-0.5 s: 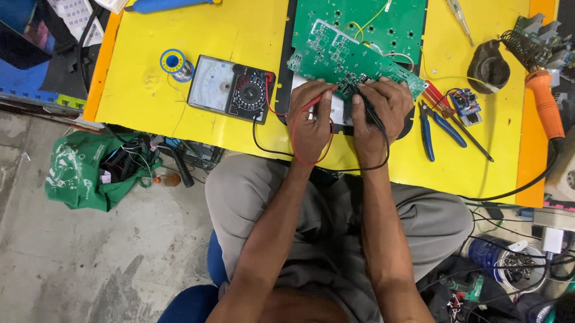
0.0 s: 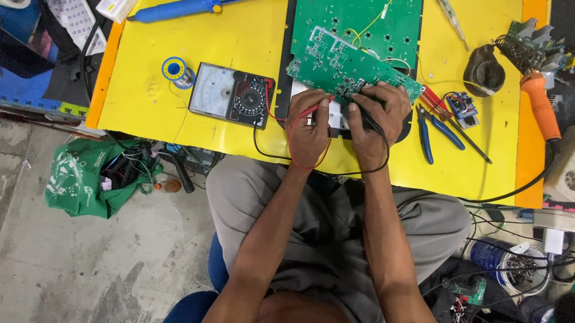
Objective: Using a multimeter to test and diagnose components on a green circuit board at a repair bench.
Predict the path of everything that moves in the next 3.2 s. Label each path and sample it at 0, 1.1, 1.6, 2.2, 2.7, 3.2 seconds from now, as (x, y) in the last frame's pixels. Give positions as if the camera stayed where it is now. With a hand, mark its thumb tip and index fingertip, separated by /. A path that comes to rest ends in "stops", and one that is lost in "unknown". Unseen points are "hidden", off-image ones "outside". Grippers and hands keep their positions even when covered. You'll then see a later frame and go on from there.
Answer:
small green circuit board: (352, 68) (350, 67) (349, 69) (348, 58) stops
red multimeter probe: (316, 107) (315, 106) (280, 82) (280, 61) stops
black multimeter probe: (367, 118) (366, 117) (374, 115) (335, 87) stops
left hand: (325, 98)/(329, 93) (327, 98)/(331, 91) (292, 76)/(293, 66) (290, 56)/(296, 52) (295, 61)/(300, 57) (295, 61)/(301, 56)
right hand: (349, 101)/(351, 95) (350, 101)/(350, 95) (358, 102)/(365, 90) (318, 71)/(325, 61) stops

